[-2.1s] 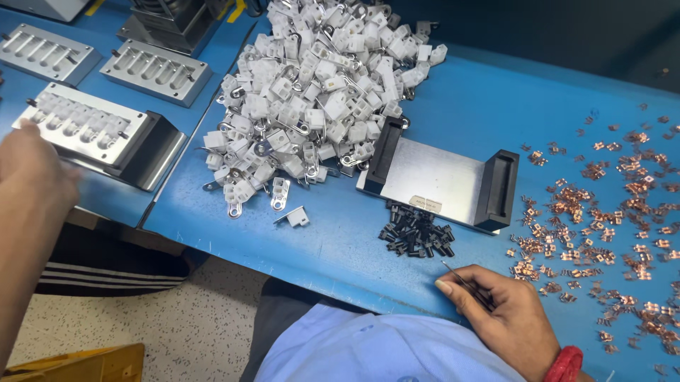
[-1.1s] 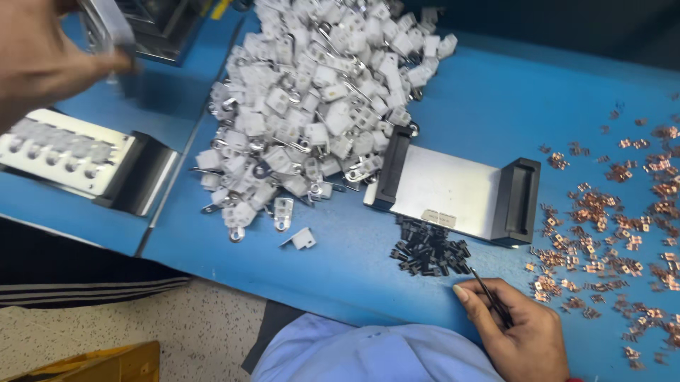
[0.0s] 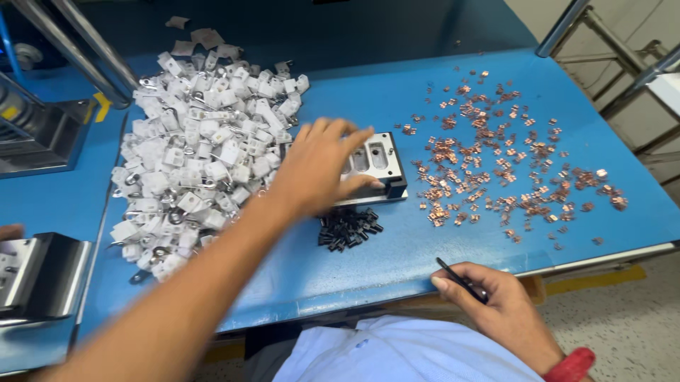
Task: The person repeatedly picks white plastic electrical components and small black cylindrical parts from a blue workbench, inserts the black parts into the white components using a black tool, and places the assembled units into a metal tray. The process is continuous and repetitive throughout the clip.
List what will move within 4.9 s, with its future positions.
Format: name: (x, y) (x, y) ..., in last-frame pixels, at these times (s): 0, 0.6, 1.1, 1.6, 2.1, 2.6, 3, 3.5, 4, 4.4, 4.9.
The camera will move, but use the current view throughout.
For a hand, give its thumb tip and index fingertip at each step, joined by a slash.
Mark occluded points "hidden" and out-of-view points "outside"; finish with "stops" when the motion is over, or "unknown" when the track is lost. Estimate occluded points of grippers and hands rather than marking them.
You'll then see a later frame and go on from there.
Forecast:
black tweezers: (461, 281) (466, 195) (411, 107) (473, 106) (427, 201) (393, 252) (388, 194) (384, 172) (417, 185) (440, 138) (467, 153)
five-slot metal tray: (356, 164) (338, 148) stops
white plastic housing with metal tab: (237, 259) (237, 259) (237, 259) (237, 259) (237, 259) (237, 259) (311, 228) (353, 203) (353, 212) (311, 144) (298, 148)
small black cylindrical pin: hidden (333, 213) (342, 258) (364, 240) (386, 222) (374, 277) hidden hidden hidden hidden hidden
left hand: (383, 185)/(368, 131) (344, 210)/(335, 205) (332, 243)/(345, 247) (346, 226)/(359, 227) (372, 220)/(373, 214) (320, 277)/(313, 258) (314, 234)/(299, 216) (363, 198)/(358, 185) (368, 215)/(363, 195) (319, 150)/(308, 129) (319, 216)/(315, 192)
right hand: (437, 284)/(434, 282) (452, 207)/(453, 203) (397, 125)/(404, 113) (440, 123)/(443, 119) (400, 222)/(390, 209) (381, 289)/(378, 266) (365, 225)/(364, 214) (375, 199)/(381, 202) (404, 203)/(395, 184) (407, 154)/(407, 135) (449, 153)/(437, 155)

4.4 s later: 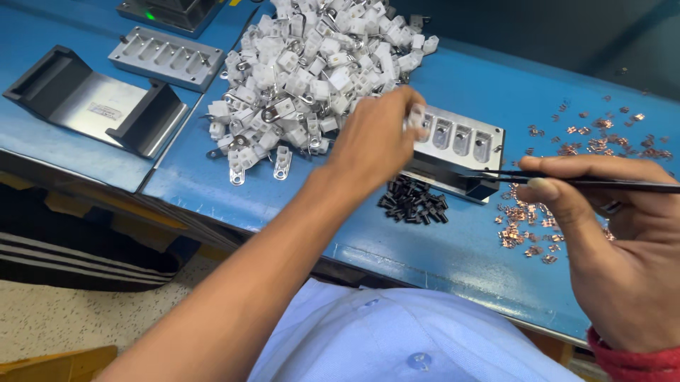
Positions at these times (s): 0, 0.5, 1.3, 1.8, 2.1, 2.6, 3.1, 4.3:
black tweezers: (584, 181) (579, 207) (552, 177) (441, 189) (415, 216) (411, 231) (461, 172) (480, 204)
white plastic housing with metal tab: (283, 162) (283, 162) (283, 162) (283, 162) (283, 162) (283, 162) (272, 158) (399, 203)
small black cylindrical pin: hidden hidden (382, 203) (404, 196) (381, 217) (384, 252) hidden hidden
left hand: (422, 128)/(421, 102) (387, 191)/(393, 166) (377, 207)/(381, 187) (391, 191)/(396, 193) (369, 209)/(370, 202) (364, 225)/(349, 202) (289, 161)/(277, 153) (415, 211)/(418, 190)
right hand: (533, 179)/(545, 160) (559, 197)/(540, 193) (513, 183)/(518, 175) (413, 209)/(416, 178) (385, 231)/(387, 189) (395, 266)/(384, 240) (422, 191)/(417, 173) (447, 220)/(448, 204)

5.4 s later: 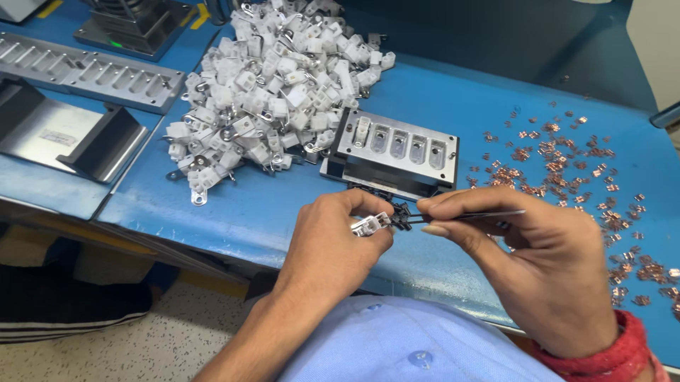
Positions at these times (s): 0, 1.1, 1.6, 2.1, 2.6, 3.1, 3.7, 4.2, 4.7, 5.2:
black tweezers: (465, 216) (517, 174) (518, 159) (458, 200) (376, 188) (392, 193) (395, 208) (416, 188) (414, 185) (483, 199)
white plastic housing with metal tab: (371, 224) (387, 137) stops
white plastic housing with metal tab: hidden hidden hidden hidden hidden hidden (305, 174) (306, 172) (369, 211) (360, 210)
small black cylindrical pin: hidden hidden hidden hidden (346, 202) (354, 202) (361, 218) hidden hidden hidden
left hand: (386, 233)/(383, 215) (339, 211)/(358, 192) (352, 195)/(351, 181) (345, 172)/(339, 169) (330, 196)/(330, 188) (266, 140)/(236, 93) (322, 181)/(301, 165) (297, 158)/(308, 151) (374, 182)/(391, 188) (374, 224)/(375, 203)
right hand: (442, 232)/(440, 210) (499, 173)/(502, 174) (489, 172)/(495, 169) (416, 215)/(420, 196) (351, 211)/(346, 180) (368, 211)/(366, 196) (373, 229)/(373, 212) (387, 208)/(385, 194) (377, 220)/(385, 198) (463, 200)/(477, 189)

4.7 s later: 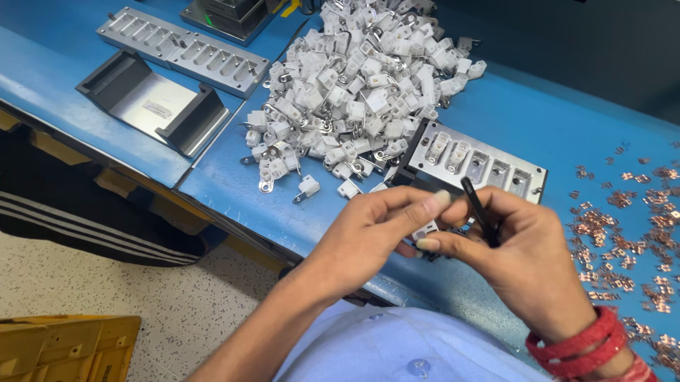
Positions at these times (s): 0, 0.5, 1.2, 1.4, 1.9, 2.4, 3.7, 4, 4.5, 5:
black tweezers: (479, 212) (564, 251) (609, 194) (637, 198) (654, 240) (627, 188) (513, 240) (485, 282) (488, 250) (432, 233)
white plastic housing with metal tab: (424, 230) (415, 226) (478, 149) (479, 151) (479, 161) stops
white plastic housing with metal tab: (376, 208) (376, 208) (376, 208) (376, 208) (376, 208) (376, 208) (376, 208) (376, 208) (368, 266) (382, 244)
small black cylindrical pin: hidden hidden hidden hidden (415, 223) (416, 223) hidden (443, 281) (433, 251) hidden
left hand: (437, 205)/(453, 212) (428, 246)/(432, 223) (501, 166)/(484, 140) (496, 169)/(483, 135) (386, 219)/(392, 205) (411, 224)/(422, 216) (461, 215)/(457, 244) (381, 223)/(365, 194) (357, 243)/(381, 233) (398, 248)/(408, 233)
right hand: (431, 241)/(443, 220) (539, 246)/(559, 238) (620, 185)/(619, 177) (657, 190)/(662, 181) (673, 211)/(648, 212) (586, 189)/(602, 187) (473, 236)/(481, 201) (446, 291)/(444, 272) (443, 260)/(444, 241) (398, 267)/(410, 250)

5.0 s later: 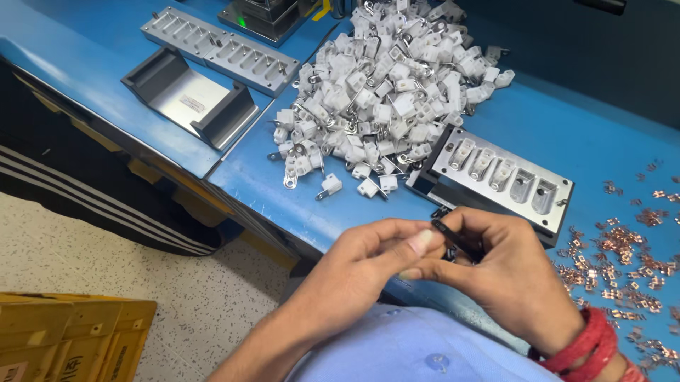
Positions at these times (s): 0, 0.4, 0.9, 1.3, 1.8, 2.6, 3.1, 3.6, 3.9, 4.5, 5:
black tweezers: (456, 240) (480, 267) (541, 287) outside outside (660, 216) (540, 281) (480, 237) (484, 237) (473, 213) (479, 250)
white plastic housing with metal tab: (405, 244) (416, 228) (445, 245) (545, 174) (521, 178) stops
white plastic housing with metal tab: (369, 188) (369, 188) (369, 188) (369, 188) (369, 188) (369, 188) (369, 188) (369, 188) (387, 195) (429, 212) (437, 241)
small black cylindrical pin: hidden hidden hidden hidden hidden (439, 204) (445, 224) (453, 248) (449, 240) (442, 225) hidden
left hand: (422, 250)/(431, 238) (428, 245)/(432, 222) (461, 265)/(471, 240) (557, 190)/(546, 161) (463, 198)/(452, 190) (442, 208)/(432, 201) (436, 230)/(431, 204) (435, 246)/(435, 223) (402, 210)/(385, 184) (419, 201)/(423, 191) (448, 221)/(452, 233)
right hand: (420, 271)/(433, 255) (467, 271)/(463, 254) (503, 271)/(506, 253) (670, 289)/(671, 272) outside (616, 224)/(630, 220) (493, 299)/(510, 292) (446, 266)/(463, 251) (445, 267)/(467, 252) (435, 243)/(459, 241) (473, 256)/(469, 257)

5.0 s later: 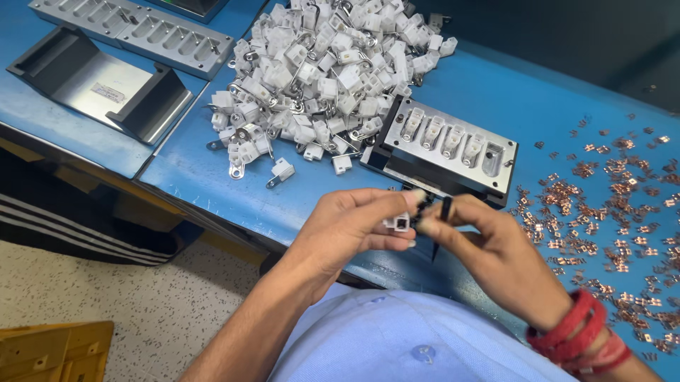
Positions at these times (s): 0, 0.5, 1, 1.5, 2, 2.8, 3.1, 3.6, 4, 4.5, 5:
black tweezers: (441, 226) (513, 239) (479, 246) (524, 145) (528, 217) (557, 196) (473, 213) (470, 232) (491, 215) (492, 232) (535, 272)
five-slot metal tray: (453, 142) (453, 142) (453, 142) (453, 142) (453, 142) (176, 72) (74, 56) (91, 65) (91, 65) hidden hidden
five-slot metal tray: (178, 41) (178, 41) (178, 41) (178, 41) (178, 41) (178, 41) (178, 41) (178, 41) (182, 44) (462, 117) (464, 136)
white plastic housing with metal tab: (398, 222) (389, 231) (386, 239) (504, 144) (501, 156) hidden hidden hidden hidden hidden hidden
left hand: (408, 201)/(413, 211) (420, 243)/(410, 224) (425, 280)/(419, 198) (430, 340)/(412, 263) (444, 195)/(444, 213) (137, 65)/(156, 73) (27, 52)/(48, 53) (169, 54)/outside (176, 78)/(202, 30) (444, 159)/(496, 93) (449, 152)/(436, 137)
right hand: (436, 232)/(432, 234) (494, 253)/(494, 234) (445, 234)/(440, 204) (490, 156)/(516, 140) (501, 215)/(514, 201) (520, 200)/(524, 194) (447, 229)/(439, 213) (441, 248)/(445, 243) (464, 225)/(461, 221) (461, 248)/(467, 244) (507, 279)/(506, 270)

